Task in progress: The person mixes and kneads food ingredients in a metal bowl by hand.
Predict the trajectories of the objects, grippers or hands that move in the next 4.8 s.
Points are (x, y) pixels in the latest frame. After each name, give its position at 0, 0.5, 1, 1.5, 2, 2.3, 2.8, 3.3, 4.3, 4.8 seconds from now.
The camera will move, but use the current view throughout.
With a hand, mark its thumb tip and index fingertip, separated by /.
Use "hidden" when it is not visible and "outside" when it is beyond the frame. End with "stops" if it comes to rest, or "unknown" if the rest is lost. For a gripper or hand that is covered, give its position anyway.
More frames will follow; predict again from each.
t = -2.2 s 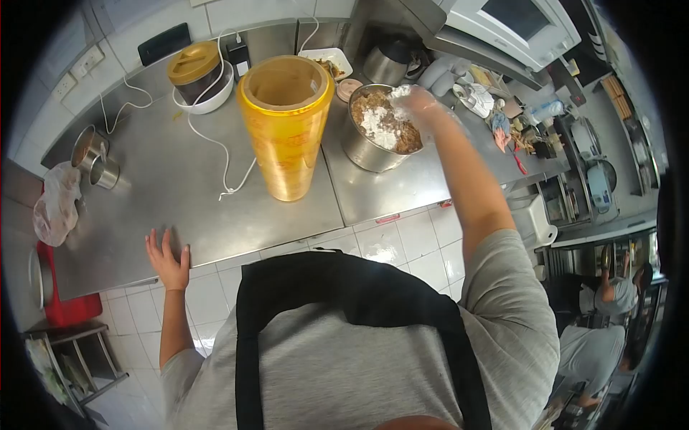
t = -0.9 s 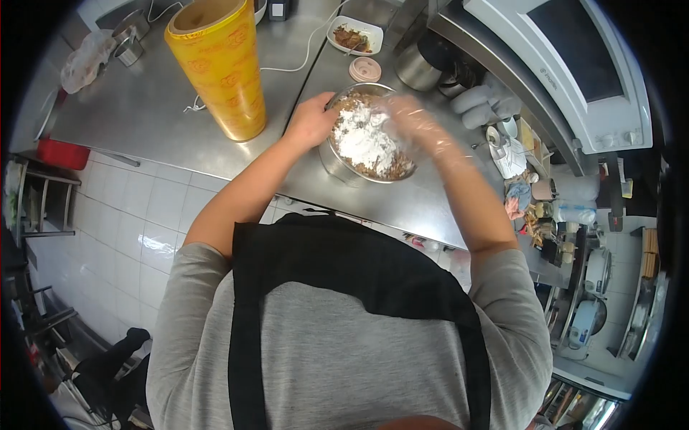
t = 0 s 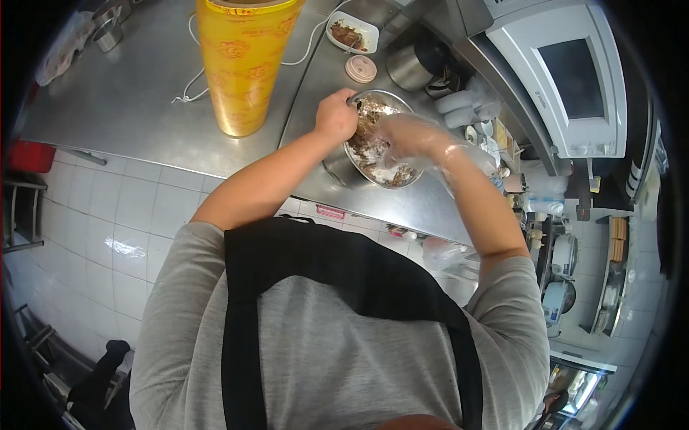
metal bowl of meat mixture: (375, 140) (377, 139) (380, 143) (388, 146) (389, 143) (392, 143) (381, 145) (381, 145) (381, 145) (391, 143)
left hand: (353, 105)/(355, 97) (353, 107)/(357, 98) (358, 108)/(356, 99) (366, 109)/(369, 99) (367, 108)/(368, 98) (368, 108)/(370, 100) (463, 224)/(452, 178) (474, 230)/(469, 219) (431, 171)/(423, 164) (365, 113)/(365, 104)
right hand: (389, 166)/(376, 142) (412, 159)/(386, 143) (404, 158)/(384, 141) (413, 146)/(411, 126) (407, 134)/(403, 128) (383, 170)/(369, 155) (420, 121)/(403, 126) (441, 139)/(418, 136) (440, 135)/(425, 130) (375, 131)/(370, 126)

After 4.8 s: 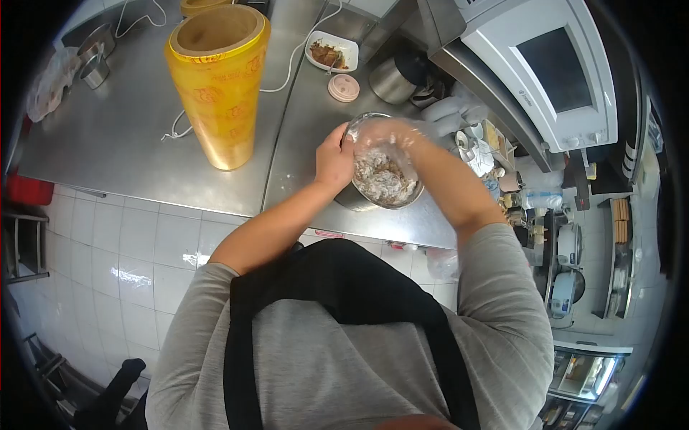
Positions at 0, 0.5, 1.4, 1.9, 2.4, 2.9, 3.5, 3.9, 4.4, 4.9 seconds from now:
metal bowl of meat mixture: (378, 162) (380, 161) (371, 167) (371, 167) (371, 167) (371, 167) (389, 167) (389, 168) (397, 170) (388, 175)
left hand: (349, 136)/(349, 126) (352, 132)/(352, 123) (463, 203)/(453, 192) (460, 236)/(447, 225) (461, 235)/(458, 230) (461, 248)/(459, 244) (369, 185)/(345, 159) (358, 144)/(358, 130) (322, 140)/(322, 131) (364, 144)/(364, 126)
right hand: (362, 152)/(357, 147) (378, 178)/(373, 178) (453, 143)/(417, 151) (459, 143)/(419, 155) (451, 146)/(412, 148) (429, 144)/(397, 131) (381, 129)/(378, 129) (378, 130)/(376, 132) (396, 187)/(383, 162) (392, 173)/(387, 165)

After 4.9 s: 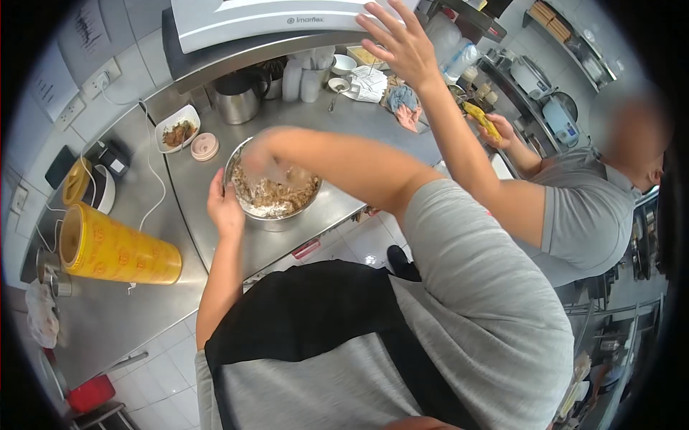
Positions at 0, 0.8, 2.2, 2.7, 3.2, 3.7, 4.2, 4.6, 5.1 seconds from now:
metal bowl of meat mixture: (274, 183) (294, 204) (272, 180) (271, 178) (268, 176) (278, 173) (274, 175) (278, 174) (280, 178)
left hand: (230, 183)/(221, 170) (283, 172)/(267, 160) (237, 196)/(224, 181) (228, 178)/(224, 168) (234, 196)/(219, 190) (231, 167)/(234, 162) (229, 165)/(227, 161) (234, 169)/(233, 160) (242, 162)/(225, 158)
right hand: (265, 184)/(262, 179) (237, 139)/(241, 144) (249, 150)/(256, 155) (290, 180)/(263, 183) (280, 171)/(266, 172) (249, 163)/(244, 163) (298, 184)/(277, 187) (278, 193)/(275, 186) (267, 121)/(253, 130)

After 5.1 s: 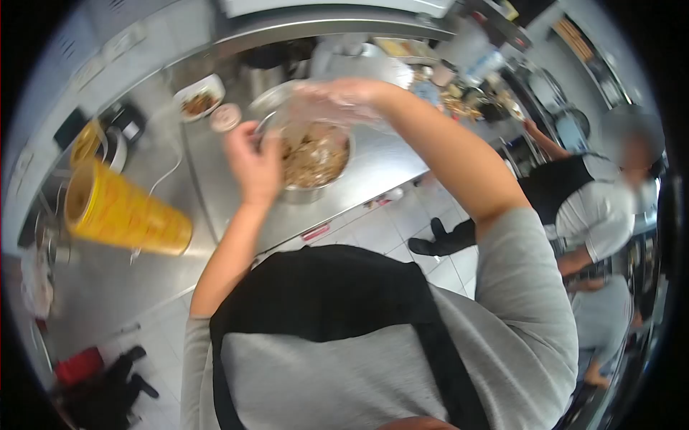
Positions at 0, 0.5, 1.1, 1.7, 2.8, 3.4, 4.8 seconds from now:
metal bowl of meat mixture: (306, 157) (306, 157) (301, 153) (303, 151) (321, 150) (448, 144) (448, 144)
left hand: (275, 132)/(256, 126) (384, 201)/(377, 197) (260, 146)/(253, 136) (258, 147)/(259, 136) (250, 144)/(251, 135) (365, 124)/(346, 125) (396, 140)/(393, 140)
right hand: (313, 92)/(289, 102) (340, 101)/(304, 109) (293, 119)/(296, 129) (332, 180)/(308, 176) (313, 172)/(299, 158) (287, 131)/(284, 137) (336, 105)/(310, 117)

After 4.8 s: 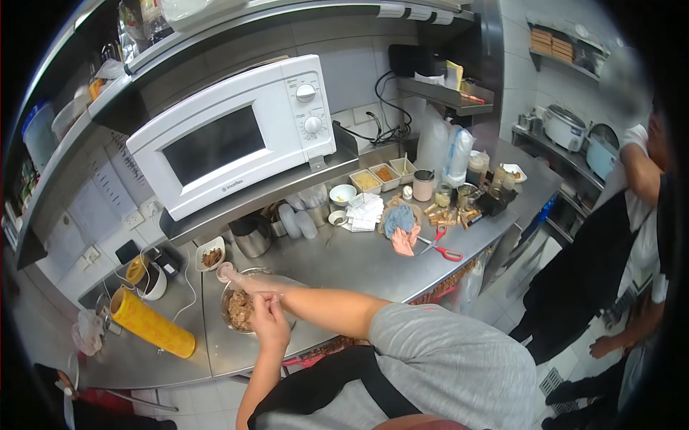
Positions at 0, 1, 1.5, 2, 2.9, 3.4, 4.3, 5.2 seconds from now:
left hand: (273, 299)/(272, 298) (234, 319)/(225, 318) (228, 313)/(224, 307) (228, 311)/(225, 307) (256, 312)/(248, 308) (263, 322)/(256, 316) (268, 333)/(266, 332) (226, 308)/(224, 302)
right hand: (227, 278)/(235, 282) (228, 285)/(234, 289) (273, 306)/(256, 309) (260, 304)/(256, 307) (226, 262)/(230, 274) (222, 286)/(229, 288) (223, 274)/(226, 282) (238, 301)/(246, 302)

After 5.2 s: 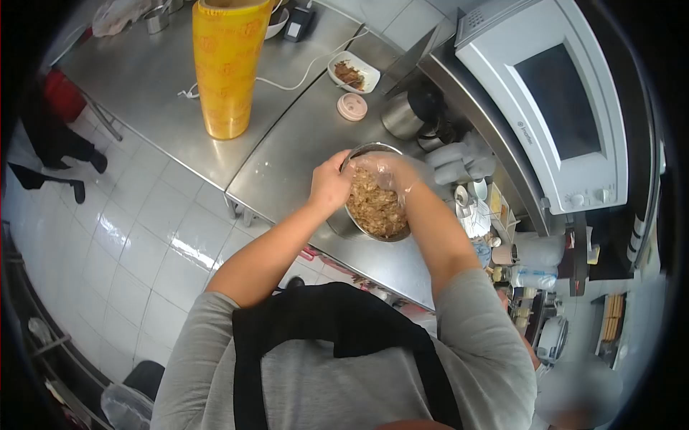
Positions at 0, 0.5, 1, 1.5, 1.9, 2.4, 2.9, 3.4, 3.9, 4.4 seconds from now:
left hand: (351, 164)/(351, 153) (352, 163)/(351, 153) (344, 153)/(340, 137) (391, 173)/(375, 163) (435, 259)/(427, 255) (425, 260)/(418, 254) (445, 294)/(439, 272) (451, 312)/(458, 310) (421, 268)/(435, 286) (429, 279)/(432, 277)
right hand: (353, 161)/(352, 166) (400, 226)/(373, 217) (379, 209)/(371, 202) (442, 176)/(428, 176) (427, 208)/(419, 199) (422, 207)/(416, 203) (472, 199)/(423, 183) (473, 208)/(423, 179) (475, 210)/(447, 182) (524, 234)/(490, 180)

